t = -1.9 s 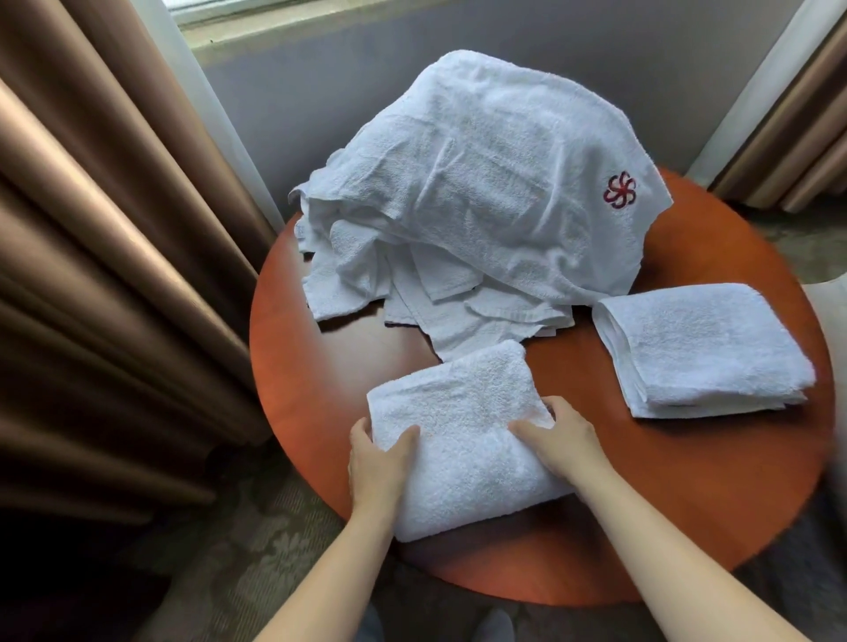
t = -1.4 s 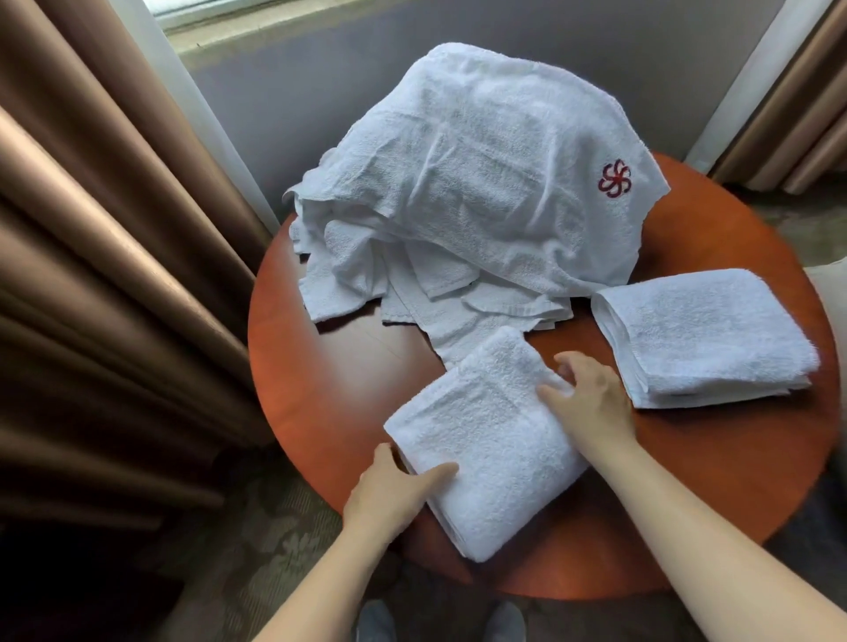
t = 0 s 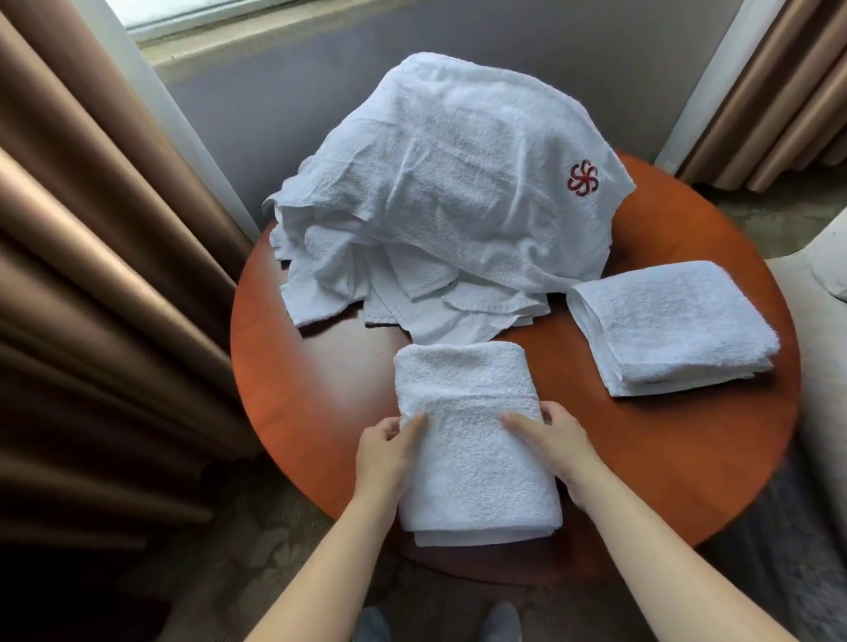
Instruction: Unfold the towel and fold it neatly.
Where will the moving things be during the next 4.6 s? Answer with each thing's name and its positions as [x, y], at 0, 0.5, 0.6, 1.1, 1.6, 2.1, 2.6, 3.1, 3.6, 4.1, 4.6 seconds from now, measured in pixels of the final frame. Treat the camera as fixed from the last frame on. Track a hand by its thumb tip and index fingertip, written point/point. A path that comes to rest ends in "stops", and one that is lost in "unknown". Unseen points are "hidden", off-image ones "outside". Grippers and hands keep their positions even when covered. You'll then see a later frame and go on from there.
folded white towel: [474, 443] [481, 443] [480, 441] [494, 427] [492, 430] [499, 403] [562, 347] [679, 310] [694, 290] [695, 277] [695, 277]
left hand: [428, 417]/[427, 430] [434, 419]/[409, 425] [415, 401]/[383, 397] [441, 434]/[415, 435] [451, 429]/[442, 424] [447, 421]/[451, 387] [507, 353]/[521, 331] [634, 313]/[614, 302] [676, 285]/[645, 267] [649, 277]/[651, 250] [650, 269]/[589, 247]
right hand: [497, 415]/[512, 412] [497, 413]/[522, 394] [493, 437]/[529, 411] [539, 402]/[598, 391] [530, 432]/[534, 431] [549, 398]/[532, 384] [635, 344]/[607, 311] [728, 296]/[724, 282] [741, 287]/[753, 285] [740, 277]/[739, 267] [756, 276]/[776, 255]

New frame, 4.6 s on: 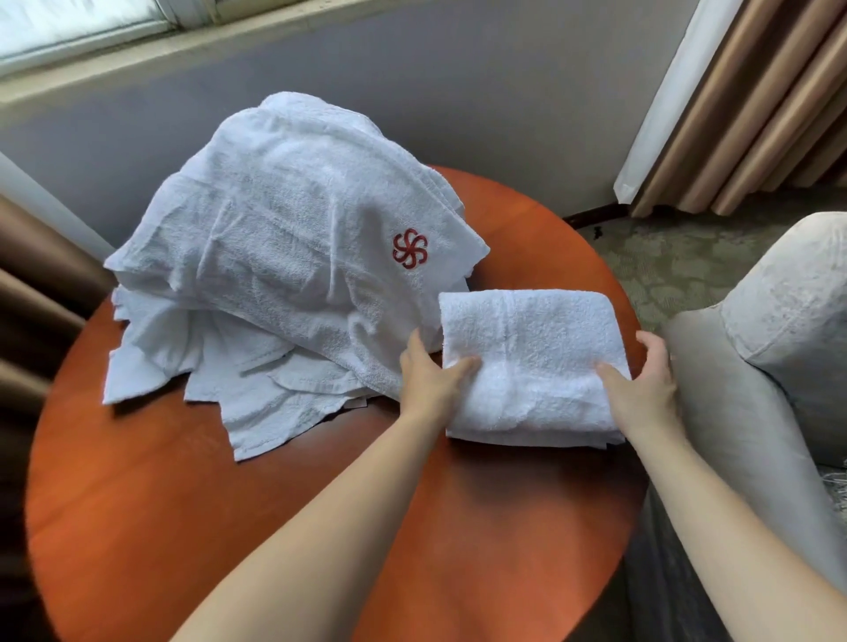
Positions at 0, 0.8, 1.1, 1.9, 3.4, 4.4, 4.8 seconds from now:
folded white towel: [535, 363] [501, 367] stops
white towel with red flower logo: [302, 236] [302, 236] [311, 237] [279, 239] [244, 286] [278, 280] [173, 256]
left hand: [476, 356]/[424, 322] [377, 345]/[377, 329] [326, 367]/[330, 352] [277, 341]/[293, 342] [171, 425]/[170, 413] [125, 383]/[130, 371] [21, 329]/[74, 313]
right hand: [600, 365]/[628, 339] [413, 336]/[416, 317] [347, 360]/[378, 343] [255, 368]/[263, 371] [300, 295]/[289, 282] [412, 278]/[420, 278] [90, 193]/[45, 238]

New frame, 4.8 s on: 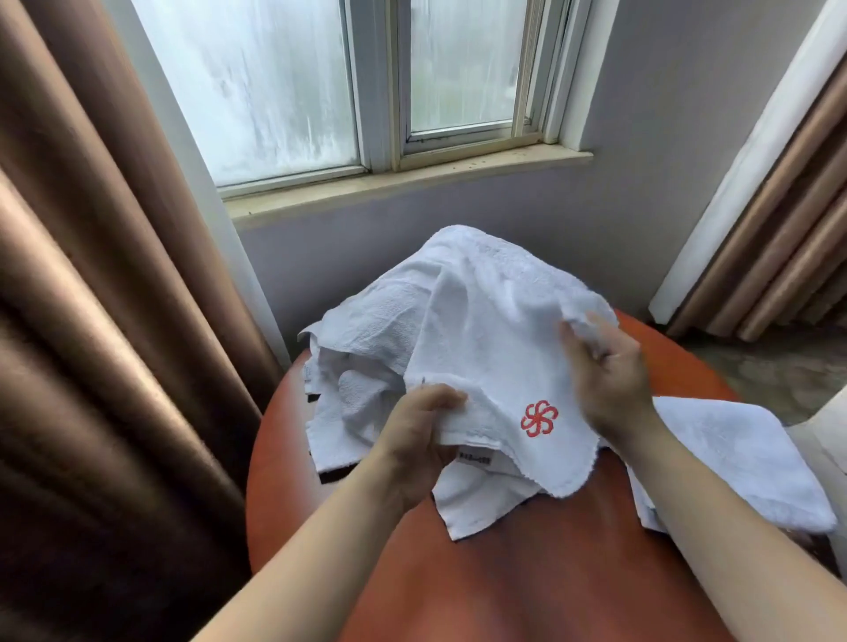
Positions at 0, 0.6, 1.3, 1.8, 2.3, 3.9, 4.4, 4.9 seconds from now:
white towel with red flower logo: [487, 351] [462, 338] [460, 335] [462, 338] [472, 345] [517, 410] [498, 414] [495, 405]
left hand: [475, 401]/[475, 391] [500, 383]/[526, 378] [508, 367]/[528, 386] [469, 352]/[495, 390] [500, 392]/[479, 383] [354, 386]/[359, 374] [330, 409]/[329, 393] [395, 468]/[397, 413]
right hand: [561, 316]/[562, 345] [510, 390]/[474, 364] [493, 426]/[478, 374] [514, 397]/[509, 420] [536, 442]/[549, 462] [683, 376]/[651, 381] [694, 397]/[681, 391] [637, 353]/[618, 355]

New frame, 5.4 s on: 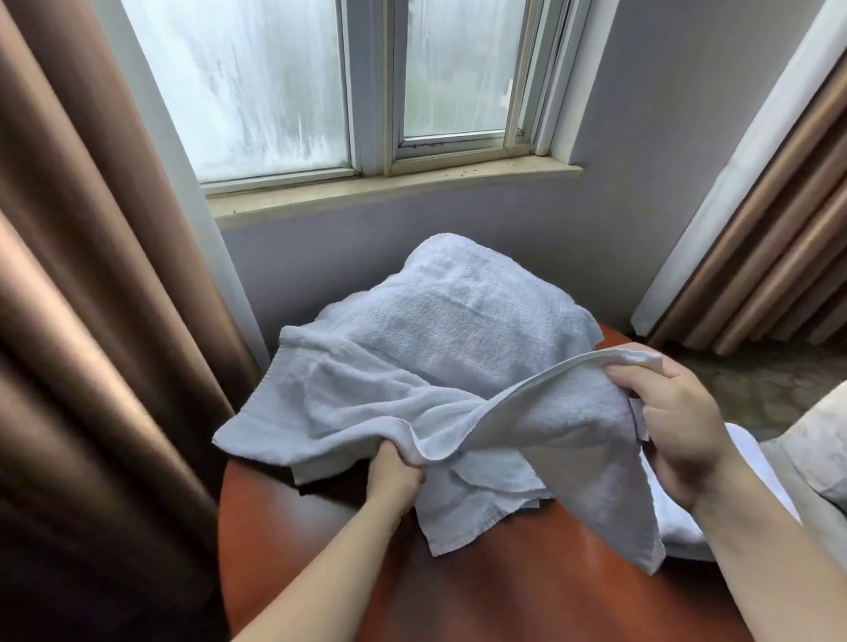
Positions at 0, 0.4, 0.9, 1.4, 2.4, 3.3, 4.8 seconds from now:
white towel with red flower logo: [490, 417] [513, 412] [525, 418] [549, 491] [575, 496] [603, 494] [601, 466]
left hand: [423, 475]/[417, 448] [384, 421]/[377, 429] [370, 388]/[357, 397] [510, 416]/[493, 419] [490, 429]/[468, 439] [519, 469]/[510, 436] [397, 396]/[385, 411]
right hand: [599, 371]/[581, 365] [671, 376]/[666, 368] [684, 377]/[679, 375] [579, 429]/[558, 397] [562, 418]/[582, 424] [580, 390]/[589, 387] [637, 411]/[630, 391]

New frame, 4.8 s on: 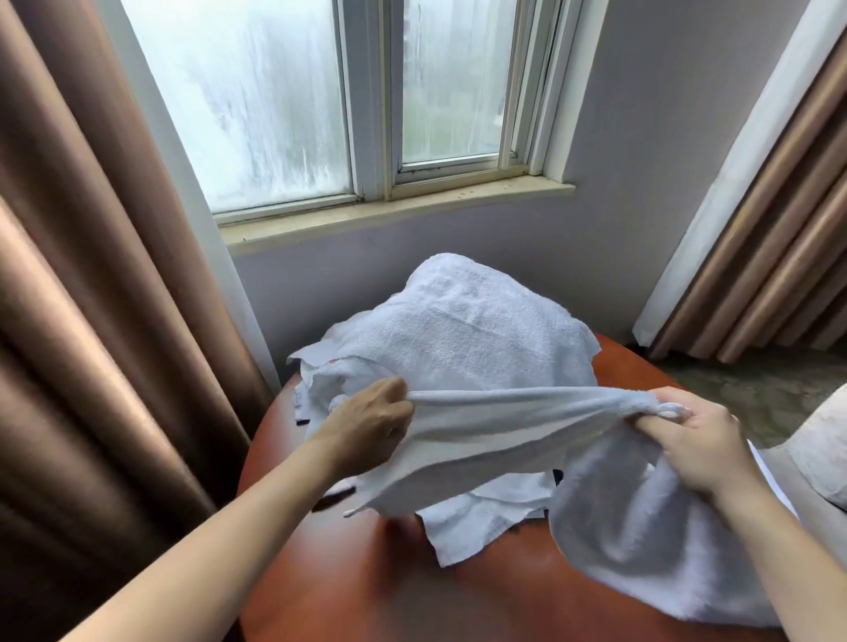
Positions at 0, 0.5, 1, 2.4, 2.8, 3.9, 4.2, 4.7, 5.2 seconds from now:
white towel with red flower logo: [596, 470] [604, 499] [625, 511] [523, 553] [528, 530] [546, 546] [532, 540] stops
left hand: [401, 409]/[391, 424] [500, 491]/[470, 489] [485, 521]/[475, 521] [497, 441]/[521, 449] [484, 431]/[513, 367] [479, 410]/[503, 416] [479, 410]/[519, 423] [459, 438]/[491, 429] [467, 427]/[505, 427]
right hand: [629, 418]/[619, 398] [596, 405]/[594, 394] [625, 409]/[628, 403] [500, 449]/[517, 452] [512, 443]/[508, 415] [515, 446]/[531, 447] [527, 423]/[540, 432] [530, 423]/[544, 431] [533, 413]/[545, 418]

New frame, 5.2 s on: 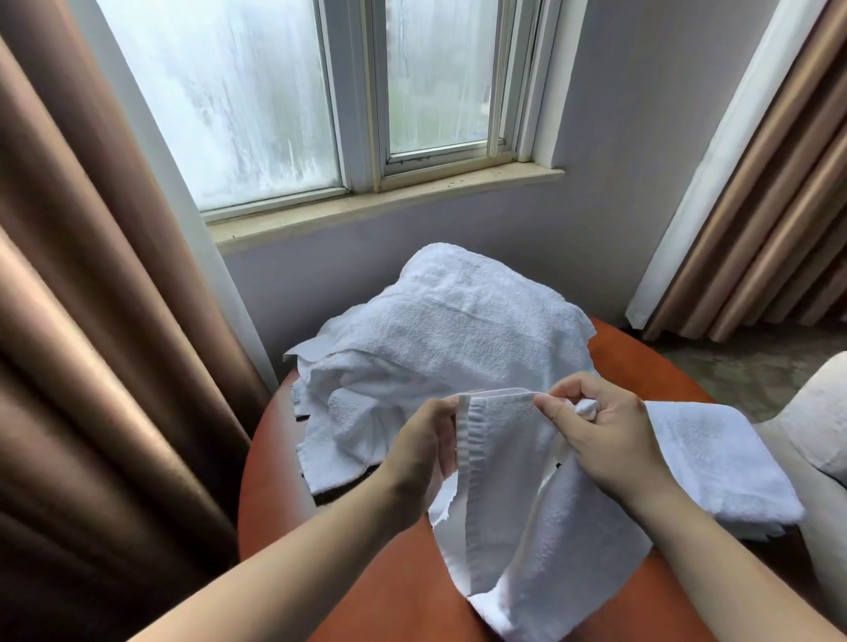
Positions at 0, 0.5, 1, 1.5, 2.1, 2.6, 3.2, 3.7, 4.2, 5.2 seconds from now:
white towel with red flower logo: [540, 516] [541, 516] [538, 507] [525, 500] [490, 449] [477, 464] [490, 445] [448, 444] [405, 474] [454, 487]
left hand: [468, 412]/[506, 411] [501, 431]/[506, 404] [405, 363]/[405, 376] [353, 333]/[353, 349] [378, 328]/[374, 344] [459, 303]/[431, 328] [491, 329]/[483, 334] [474, 305]/[463, 320] [435, 342]/[437, 353] [343, 482]/[346, 473]
right hand: [532, 395]/[544, 400] [529, 392]/[539, 400] [567, 402]/[587, 378] [636, 357]/[653, 374] [610, 341]/[609, 348] [497, 332]/[491, 340] [510, 302]/[489, 342] [488, 368]/[504, 331] [474, 495]/[463, 402] [556, 529]/[566, 510]

